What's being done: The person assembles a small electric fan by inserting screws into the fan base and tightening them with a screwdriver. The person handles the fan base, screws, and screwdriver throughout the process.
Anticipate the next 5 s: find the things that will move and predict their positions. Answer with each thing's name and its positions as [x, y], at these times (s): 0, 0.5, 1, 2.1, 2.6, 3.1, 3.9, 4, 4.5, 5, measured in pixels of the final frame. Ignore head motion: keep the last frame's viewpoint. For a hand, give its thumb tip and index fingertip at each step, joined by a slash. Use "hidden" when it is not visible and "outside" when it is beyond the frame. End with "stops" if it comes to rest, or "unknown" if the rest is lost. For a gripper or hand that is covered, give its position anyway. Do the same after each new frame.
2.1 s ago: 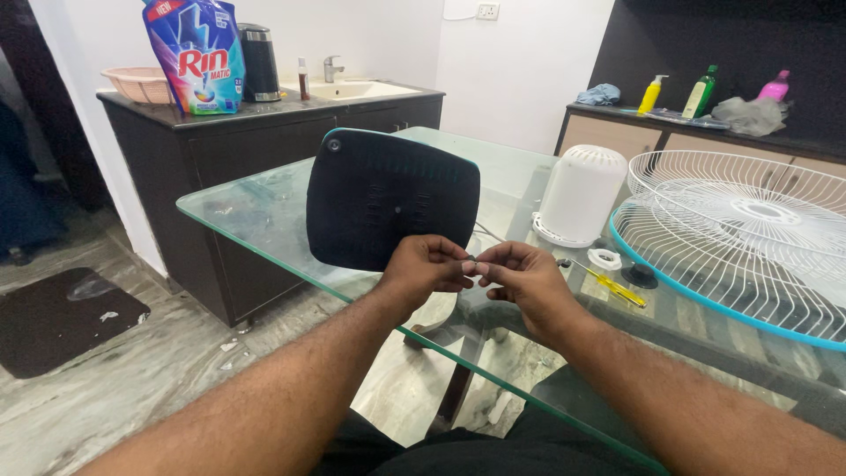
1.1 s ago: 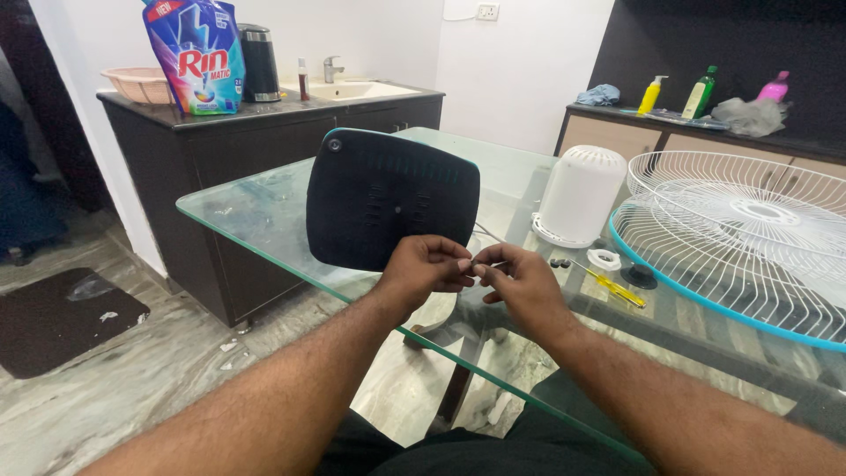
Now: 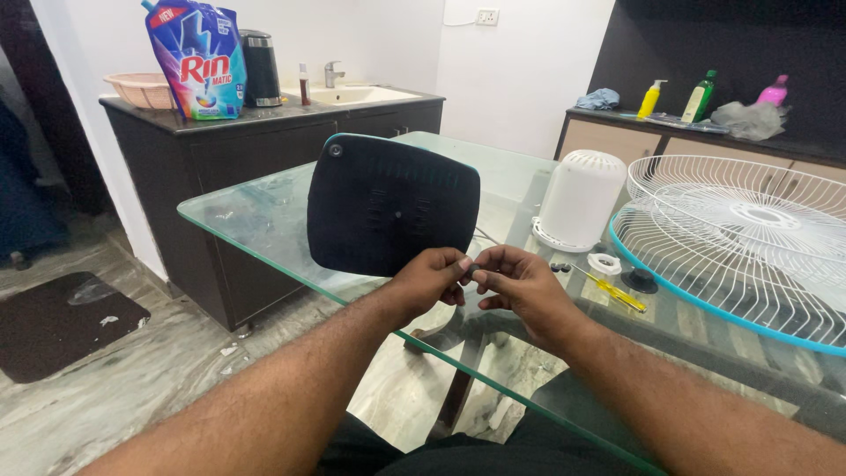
small black rubber foot with screw: [471, 268] [471, 267] [475, 268] [474, 267] [473, 266] [473, 268] [476, 260] [477, 244] [462, 173] [458, 171]
left hand: [469, 258]/[474, 276] [469, 249]/[467, 252] [460, 206]/[476, 143] [438, 204]/[456, 160] [441, 195]/[446, 155] [448, 181]/[446, 162] [448, 172]/[434, 162] stops
right hand: [477, 272]/[475, 267] [476, 271]/[474, 269] [477, 272]/[476, 270] [474, 271]/[475, 267] [475, 272]/[475, 268] [475, 272]/[475, 267] [478, 263]/[478, 261] [479, 249]/[479, 246] [462, 178]/[466, 176] [460, 178]/[464, 175]

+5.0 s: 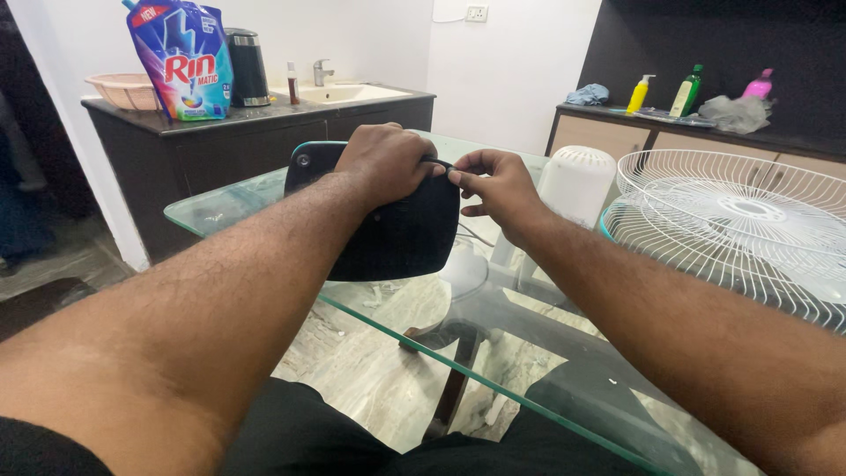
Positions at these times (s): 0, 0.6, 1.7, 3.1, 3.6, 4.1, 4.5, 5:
yellow-handled screwdriver: hidden hidden hidden hidden hidden [589, 274] [514, 244] [477, 210]
right hand: [452, 176]/[455, 174] [448, 174]/[455, 165] [448, 175]/[460, 177] [454, 173]/[460, 176] [558, 254]/[568, 247] [590, 283]/[603, 282] [521, 237]/[508, 251] [469, 207]/[476, 213]

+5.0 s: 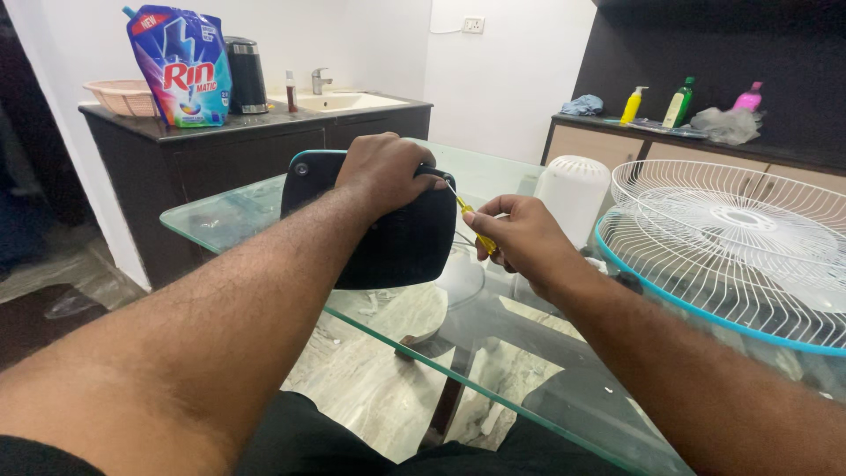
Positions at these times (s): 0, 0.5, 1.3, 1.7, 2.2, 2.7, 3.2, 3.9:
yellow-handled screwdriver: [473, 219] [474, 220] [481, 204] [472, 201] stops
right hand: [466, 216]/[473, 222] [468, 214]/[473, 219] [473, 211]/[489, 200] [472, 197]/[474, 212] [473, 197]/[481, 201] [477, 195]/[480, 196] stops

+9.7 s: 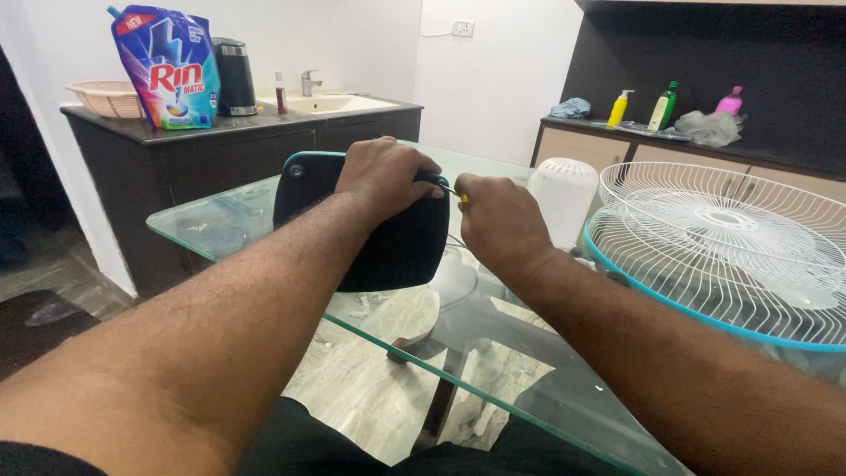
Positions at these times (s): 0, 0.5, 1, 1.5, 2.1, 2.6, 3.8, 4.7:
right hand: [464, 204]/[464, 200] [465, 201]/[464, 202] [465, 198]/[464, 201] [465, 211]/[463, 197] [467, 203]/[463, 207] [467, 191]/[462, 196] [473, 196]/[466, 202] [478, 189]/[462, 204]

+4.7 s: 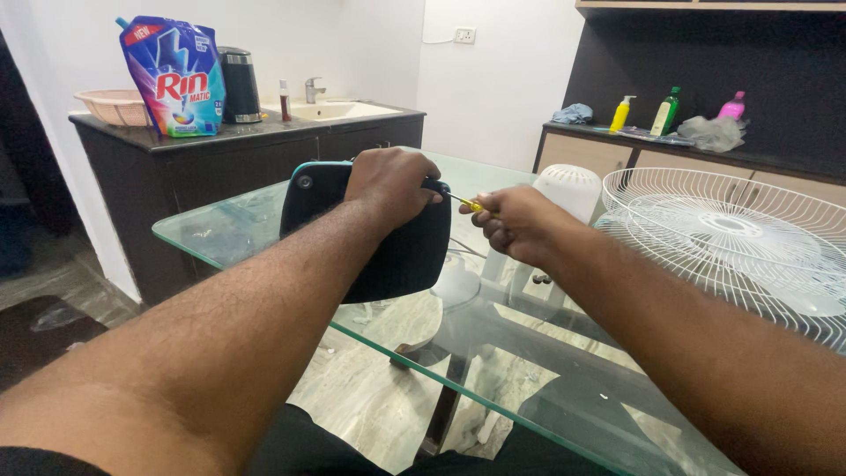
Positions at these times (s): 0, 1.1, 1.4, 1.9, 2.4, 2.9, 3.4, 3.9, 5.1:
right hand: [484, 194]/[467, 209] [472, 203]/[472, 201] [472, 197]/[470, 202] [474, 209]/[478, 196] [470, 200]/[471, 197] [473, 198]/[466, 212] [475, 199]/[479, 200] [475, 211]/[480, 195] [471, 202]/[477, 198]

